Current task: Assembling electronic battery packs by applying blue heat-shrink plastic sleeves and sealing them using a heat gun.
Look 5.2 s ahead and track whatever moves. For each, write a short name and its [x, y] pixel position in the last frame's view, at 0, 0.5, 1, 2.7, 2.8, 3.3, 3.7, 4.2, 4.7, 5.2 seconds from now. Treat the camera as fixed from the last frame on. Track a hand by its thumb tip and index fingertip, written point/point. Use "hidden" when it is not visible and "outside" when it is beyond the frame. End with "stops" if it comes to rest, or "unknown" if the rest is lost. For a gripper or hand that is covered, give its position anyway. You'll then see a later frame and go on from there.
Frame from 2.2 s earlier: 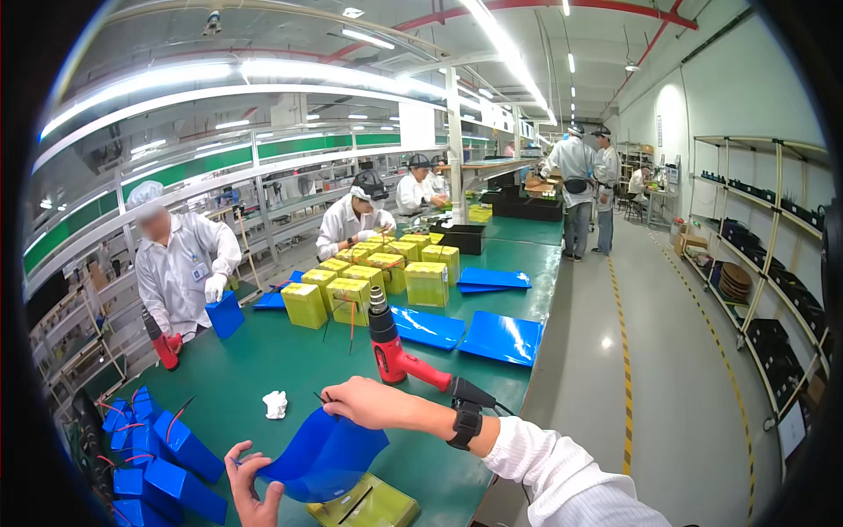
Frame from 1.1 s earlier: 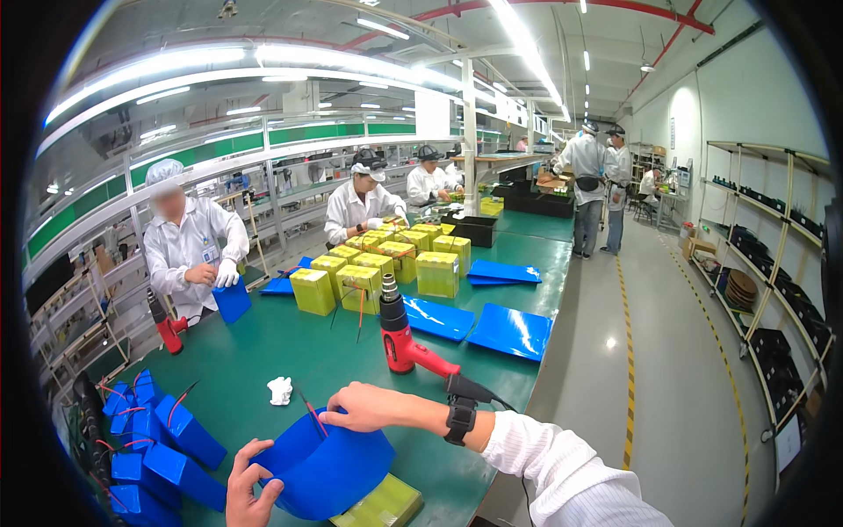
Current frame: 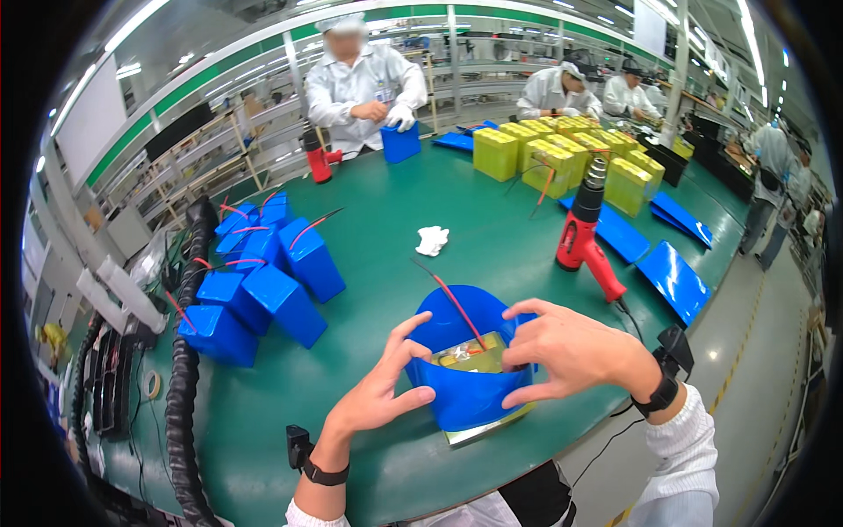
blue heat-shrink sleeve: [469, 362] [468, 367] [474, 360] [473, 367] [475, 368] [478, 369] [475, 371] [479, 374] [489, 372] [488, 377]
left hand: [435, 395]/[430, 362] [446, 402]/[444, 378] [434, 372]/[445, 349] [440, 342]/[430, 344] [444, 349]/[430, 353] [444, 355]/[424, 359] [449, 372]/[433, 371] [460, 369]/[459, 368] [412, 375]/[396, 339] [418, 374]/[422, 349]
right hand: [510, 408]/[515, 374] [522, 428]/[536, 400] [534, 408]/[536, 375] [532, 419]/[544, 396] [538, 422]/[547, 398] [505, 441]/[540, 393] [507, 456]/[489, 430] [517, 436]/[522, 396] [564, 312]/[534, 298] [530, 336]/[485, 348]

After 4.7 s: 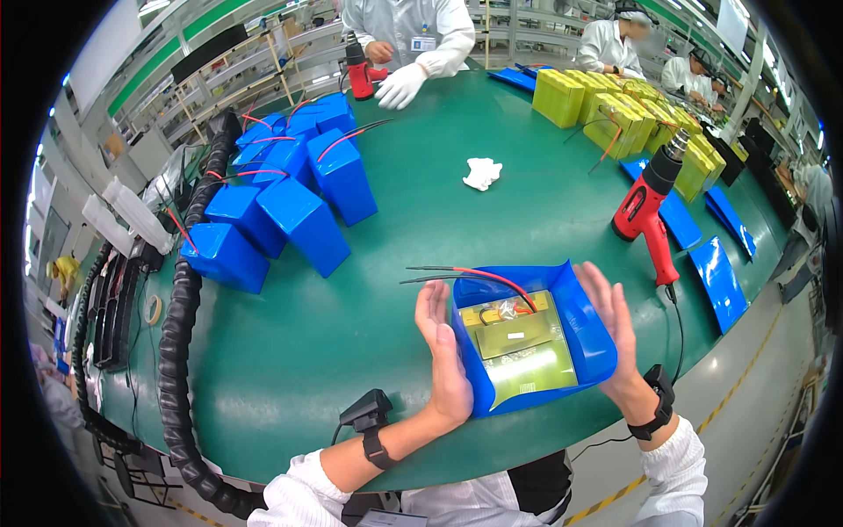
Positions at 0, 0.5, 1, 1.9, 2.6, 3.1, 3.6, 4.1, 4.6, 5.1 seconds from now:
blue heat-shrink sleeve: [531, 339] [524, 341] [523, 341] [519, 340] [514, 342] [520, 354] [531, 354] [525, 384] [530, 387] [521, 376]
yellow battery pack with wires: [522, 349] [517, 351] [515, 349] [511, 344] [510, 346] [512, 358] [523, 350] [521, 370] [526, 384] [519, 376]
left hand: [444, 329]/[428, 281] [448, 327]/[454, 296] [438, 319]/[459, 299] [434, 315]/[463, 305] [430, 321]/[456, 311] [433, 336]/[461, 323] [444, 328]/[465, 277] [444, 336]/[476, 334] [446, 324]/[476, 354] [431, 324]/[467, 356]
right hand: [623, 286]/[589, 262] [578, 304]/[523, 306] [565, 294]/[527, 293] [564, 294]/[521, 297] [564, 304]/[534, 301] [570, 313]/[529, 307] [602, 313]/[570, 282] [567, 331]/[532, 334] [558, 349]/[551, 321] [547, 334]/[533, 330]

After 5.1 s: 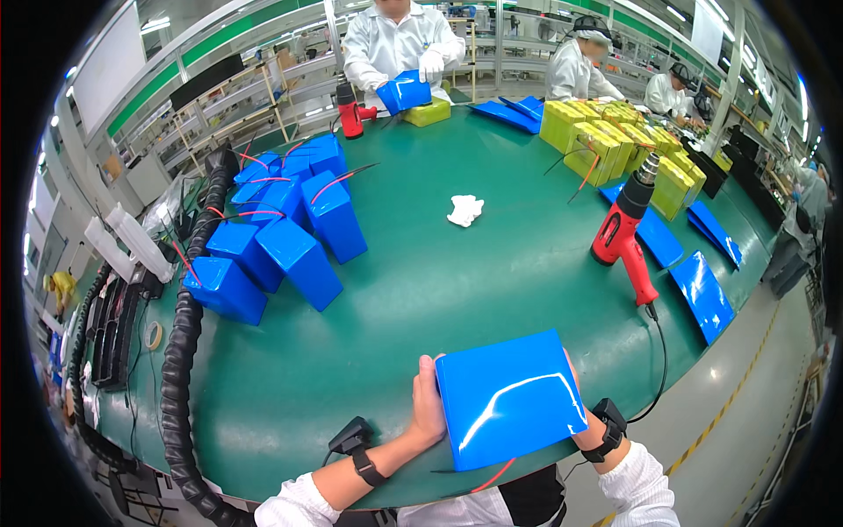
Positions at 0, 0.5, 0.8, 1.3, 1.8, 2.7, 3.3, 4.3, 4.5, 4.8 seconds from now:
blue heat-shrink sleeve: [508, 399] [512, 390] [504, 381] [505, 402] [559, 397] [549, 375] [537, 371] [542, 355] [576, 353] [582, 354]
yellow battery pack with wires: [507, 399] [511, 390] [504, 382] [501, 405] [547, 404] [549, 378] [537, 374] [542, 358] [575, 355] [572, 354]
left hand: [421, 353]/[456, 382] [430, 341]/[453, 376] [419, 339]/[445, 374] [441, 438]/[450, 406] [491, 448]/[505, 429] [479, 424]/[487, 383] [475, 419]/[479, 393] [500, 420]/[489, 388] [555, 447]/[552, 423] [520, 396]/[511, 366]
right hand: [533, 359]/[520, 356] [524, 361]/[525, 345] [520, 352]/[515, 339] [575, 404]/[558, 395] [573, 348]/[556, 332] [555, 422]/[564, 415] [556, 420]/[566, 415] [567, 398]/[574, 392] [608, 361]/[610, 356] [614, 376]/[618, 360]

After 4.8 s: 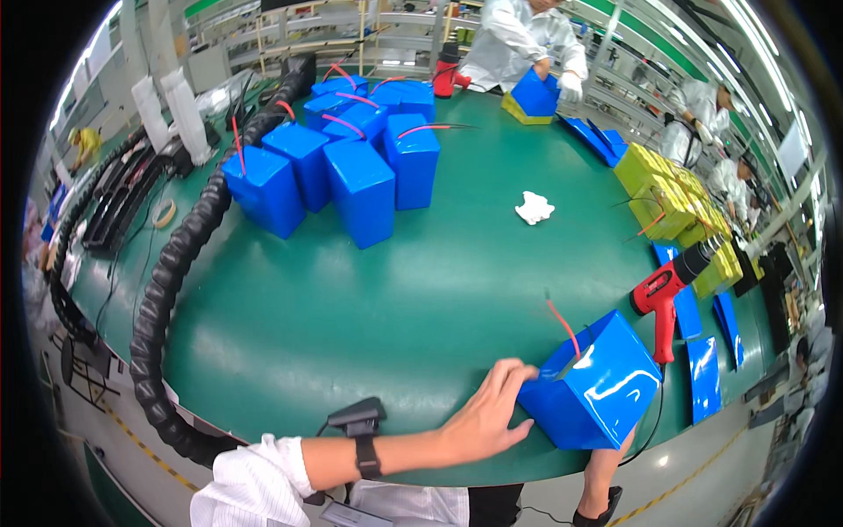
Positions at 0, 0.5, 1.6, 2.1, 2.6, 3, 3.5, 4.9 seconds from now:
yellow battery pack with wires: [586, 382] [578, 376] [566, 386] [560, 384] [556, 388] [554, 389] [552, 385] [553, 395]
left hand: [533, 405]/[538, 373] [530, 439]/[537, 406] [520, 436]/[517, 365] stops
right hand: [609, 417]/[616, 403] [614, 405]/[609, 390] [586, 436]/[586, 417] [581, 436]/[581, 416] [582, 431]/[581, 410] [579, 437]/[580, 414] [567, 439]/[576, 419] [588, 424]/[593, 408]

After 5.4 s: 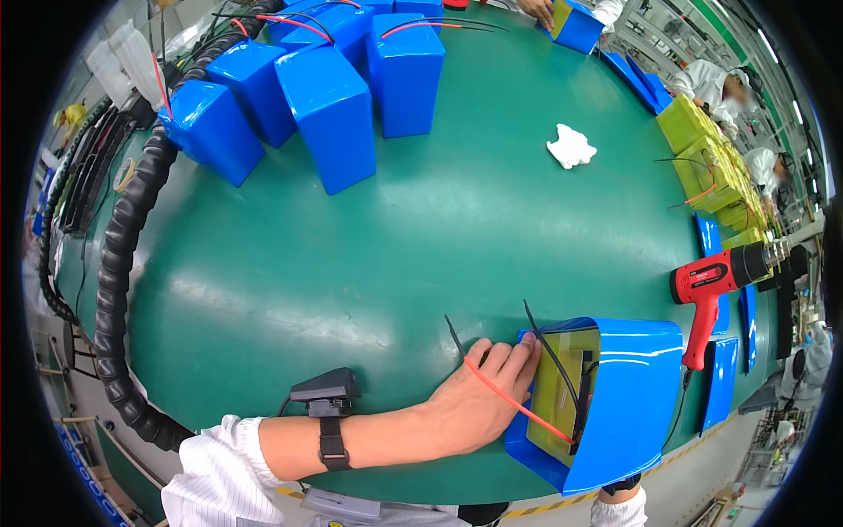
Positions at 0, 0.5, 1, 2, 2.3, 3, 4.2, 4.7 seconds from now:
blue heat-shrink sleeve: [610, 402] [609, 395] [615, 375] [607, 387] [587, 387] [570, 361] [516, 295] [489, 283]
yellow battery pack with wires: [574, 395] [573, 391] [579, 375] [572, 382] [559, 379] [562, 361] [530, 298] [503, 290]
left hand: [509, 393]/[531, 342] [520, 390]/[532, 344] [528, 410]/[535, 338] [530, 427]/[538, 354] [522, 427]/[529, 353] [509, 413]/[520, 342] [422, 329]/[410, 263] [429, 349]/[381, 286]
right hand: [601, 424]/[609, 403] [605, 419]/[613, 397] [620, 388]/[624, 368] [628, 425]/[632, 399] [551, 445]/[578, 403] [545, 431]/[582, 386] [489, 374]/[523, 311] [685, 350]/[703, 342]

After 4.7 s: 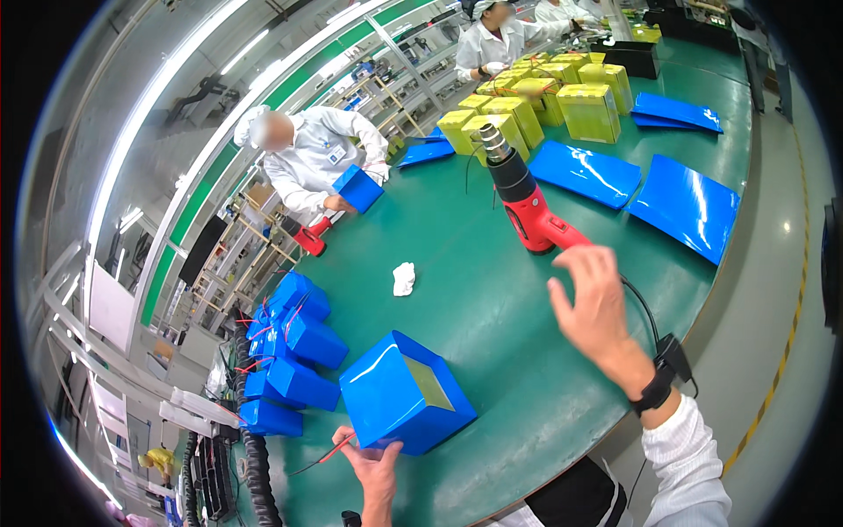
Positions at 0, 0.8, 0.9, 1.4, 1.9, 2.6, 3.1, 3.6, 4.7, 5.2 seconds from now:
blue heat-shrink sleeve: [402, 394] [416, 390] [417, 389] [423, 386] [423, 387] [422, 380] [411, 385] [406, 385] stops
red heat gun: [529, 211] [526, 242] [526, 268] [709, 258] hidden [630, 299] [564, 284] [548, 289] [566, 331] [580, 356]
left hand: [400, 442]/[349, 430] [432, 427]/[382, 421] [437, 426]/[386, 418] [446, 427]/[393, 416] [443, 430]/[390, 418] [410, 423]/[376, 397] [418, 425]/[368, 404] [410, 428]/[364, 410] stops
right hand: [556, 285]/[563, 258] [574, 285]/[562, 237] [569, 308]/[567, 259] [676, 330]/[677, 239] [786, 360]/[778, 267] [642, 329]/[653, 292] [582, 311]/[591, 285] [557, 317]/[577, 302] [585, 361]/[594, 331] [603, 391]/[610, 343]

